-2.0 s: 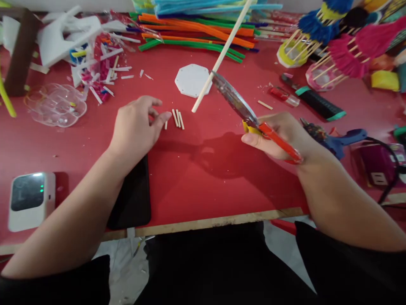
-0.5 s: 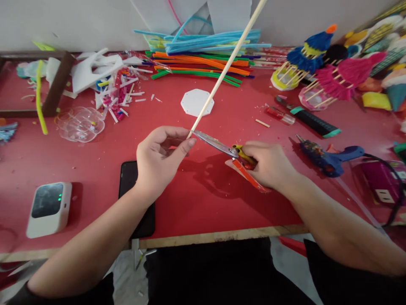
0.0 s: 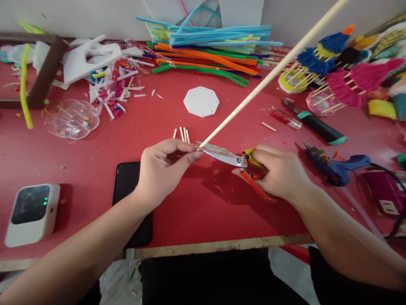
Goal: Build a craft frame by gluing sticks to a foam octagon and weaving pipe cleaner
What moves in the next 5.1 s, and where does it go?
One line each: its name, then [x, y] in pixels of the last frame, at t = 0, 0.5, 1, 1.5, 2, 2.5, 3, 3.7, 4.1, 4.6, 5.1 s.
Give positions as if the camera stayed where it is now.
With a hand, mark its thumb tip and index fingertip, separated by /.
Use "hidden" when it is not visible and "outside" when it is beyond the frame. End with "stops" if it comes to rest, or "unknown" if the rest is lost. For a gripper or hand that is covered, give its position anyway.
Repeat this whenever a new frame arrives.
long wooden stick: [270, 78] [301, 88] [290, 85] [317, 95] [316, 101] [317, 91] [314, 91] [293, 90] [294, 91] [306, 95] [287, 93]
left hand: [200, 153]/[198, 153] [201, 157]/[201, 158] [204, 158]/[200, 158] [200, 159]/[200, 162] [201, 161]/[203, 165] [204, 163]/[203, 167] [202, 161]/[207, 164] [207, 160]/[205, 164] [205, 162]/[204, 167] [203, 163]/[205, 168] [211, 163]/[207, 165]
right hand: [235, 169]/[252, 171] [236, 170]/[247, 168] [247, 174]/[250, 176] [237, 169]/[244, 169] [237, 168]/[244, 168] [236, 174]/[245, 173] [231, 171]/[242, 166] [241, 174]/[244, 173] [235, 170]/[242, 167] [239, 170]/[246, 170] [239, 172]/[246, 174]

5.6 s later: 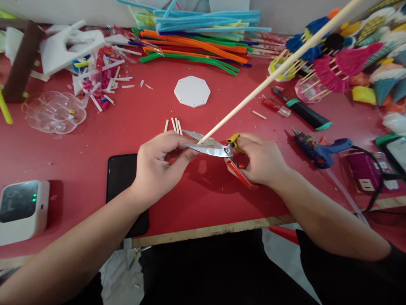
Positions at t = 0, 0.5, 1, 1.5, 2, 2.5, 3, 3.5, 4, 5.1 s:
scissors with red and yellow handles: [227, 152] [228, 152] [226, 147] [235, 132] [225, 131] stops
long wooden stick: [276, 74] [289, 73] [257, 69] [168, 56] [253, 113] [245, 137] [243, 151] [245, 154] [246, 158] [245, 158]
left hand: [201, 150]/[200, 152] [199, 152]/[199, 155] [195, 148]/[197, 148] [177, 124]/[169, 133] [194, 147]/[196, 148] [201, 155]/[200, 157] [199, 160]/[201, 161] [197, 165]/[197, 167] [197, 169]/[197, 173] [194, 169]/[198, 172]
right hand: [223, 161]/[233, 156] [227, 158]/[235, 158] [220, 158]/[226, 146] [224, 146]/[247, 148] [241, 148]/[235, 135] [243, 157]/[234, 157] [218, 157]/[212, 156] [218, 161]/[211, 160] [217, 164]/[218, 171] [217, 166]/[214, 168]

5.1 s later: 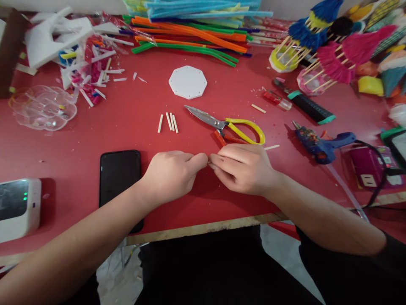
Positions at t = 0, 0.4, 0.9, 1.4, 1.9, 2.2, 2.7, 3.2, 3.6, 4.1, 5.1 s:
scissors with red and yellow handles: [221, 125] [221, 125] [221, 125] [221, 125] [221, 125] [221, 125] [221, 125] [221, 125] [221, 125] [221, 125] [266, 150]
long wooden stick: [241, 154] [243, 155] [301, 133] [236, 123] [222, 130] [219, 138] [213, 133] [215, 143] [218, 132] [210, 127] [201, 112]
short wooden stick piece: hidden [203, 148] [197, 141] [202, 146] [202, 149] [200, 152] [202, 150] [202, 152] [203, 150] [202, 149] [201, 155]
left hand: [189, 166]/[194, 169] [198, 151]/[199, 162] [199, 144]/[203, 139] [199, 150]/[204, 149] [193, 152]/[204, 148] [192, 153]/[203, 153] [199, 153]/[203, 150] [201, 153]/[207, 154] [202, 153]/[206, 153] [201, 150]/[202, 152] [207, 154]/[205, 157]
right hand: [213, 163]/[210, 165] [218, 154]/[206, 148] [244, 118]/[241, 109] [207, 147]/[204, 145] [206, 149]/[205, 148] [207, 149]/[204, 150] [205, 153]/[206, 143] [207, 152]/[211, 145] [205, 153]/[210, 146] [223, 142]/[214, 138] [258, 168]/[283, 164]

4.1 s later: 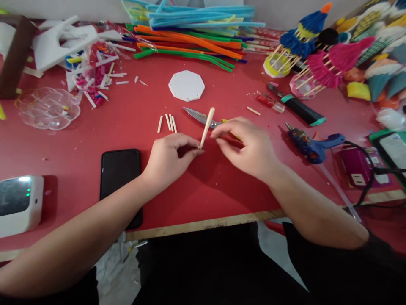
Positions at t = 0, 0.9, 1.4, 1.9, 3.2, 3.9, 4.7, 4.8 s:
scissors with red and yellow handles: [218, 126] [260, 149] [264, 175] [262, 176] [263, 175] [258, 182] [251, 164] [241, 155]
long wooden stick: [207, 128] [198, 113] [206, 136] [208, 141] [206, 140] [206, 145] [213, 123] [205, 108]
short wooden stick piece: [199, 148] [198, 154] [197, 172] [198, 175] [197, 174] [195, 176] [180, 142] [179, 141]
left hand: [198, 150]/[199, 151] [204, 153]/[202, 155] [206, 169]/[202, 175] [205, 175]/[202, 179] [205, 173]/[202, 176] [206, 176]/[201, 179] [180, 145]/[183, 142] [176, 132]/[183, 132]
right hand: [220, 142]/[211, 138] [253, 167]/[277, 163] [260, 198]/[280, 190] [258, 196]/[277, 189] [258, 194]/[280, 185] [250, 195]/[275, 196] [243, 178]/[270, 181] [231, 171]/[254, 171]

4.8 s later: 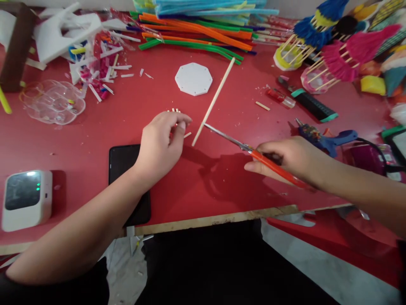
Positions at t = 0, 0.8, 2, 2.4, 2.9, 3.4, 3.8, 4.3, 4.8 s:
scissors with red and yellow handles: [250, 151] [231, 139] [225, 141] stops
long wooden stick: [213, 102] [233, 80] [233, 88] [242, 97] [241, 95] [242, 94] [247, 99] [249, 98] [240, 91]
left hand: [184, 127]/[191, 126] [191, 130]/[190, 133] [186, 128]/[187, 131] [188, 133]/[193, 137] [194, 135]/[194, 142] [192, 134]/[191, 134] [190, 135]/[193, 138] [192, 136]/[196, 135] [194, 133]/[194, 136]
right hand: [240, 167]/[262, 167] [228, 147]/[235, 140] [224, 148]/[225, 142] [225, 149]/[228, 143] [228, 149]/[228, 144] [221, 150]/[229, 145] [220, 152]/[237, 151] [219, 151]/[230, 146] [229, 150]/[232, 152]

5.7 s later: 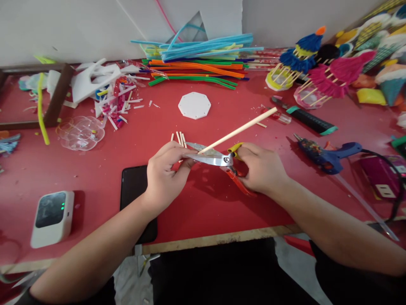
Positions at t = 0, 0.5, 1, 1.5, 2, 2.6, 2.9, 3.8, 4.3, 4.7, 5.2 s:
scissors with red and yellow handles: [226, 161] [228, 163] [225, 161] [225, 159] [227, 162] [235, 145] [248, 134] [242, 138] stops
long wooden stick: [237, 131] [236, 128] [233, 126] [234, 126] [232, 124] [184, 95] [173, 89] [237, 166] [239, 168] stops
left hand: [192, 158]/[200, 160] [195, 160]/[198, 164] [194, 158]/[194, 162] [192, 156]/[196, 159] [195, 158]/[194, 165] [183, 138]/[186, 142] [182, 136]/[186, 143] [206, 171]/[204, 176] [201, 174]/[201, 180] stops
right hand: [222, 168]/[231, 160] [230, 169]/[235, 167] [226, 168]/[232, 165] [222, 169]/[232, 164] [233, 172]/[238, 173] [226, 159]/[241, 156] [236, 148]/[263, 155] [224, 167]/[214, 166] [221, 169]/[217, 172] [221, 170]/[219, 176] [220, 171]/[224, 180]

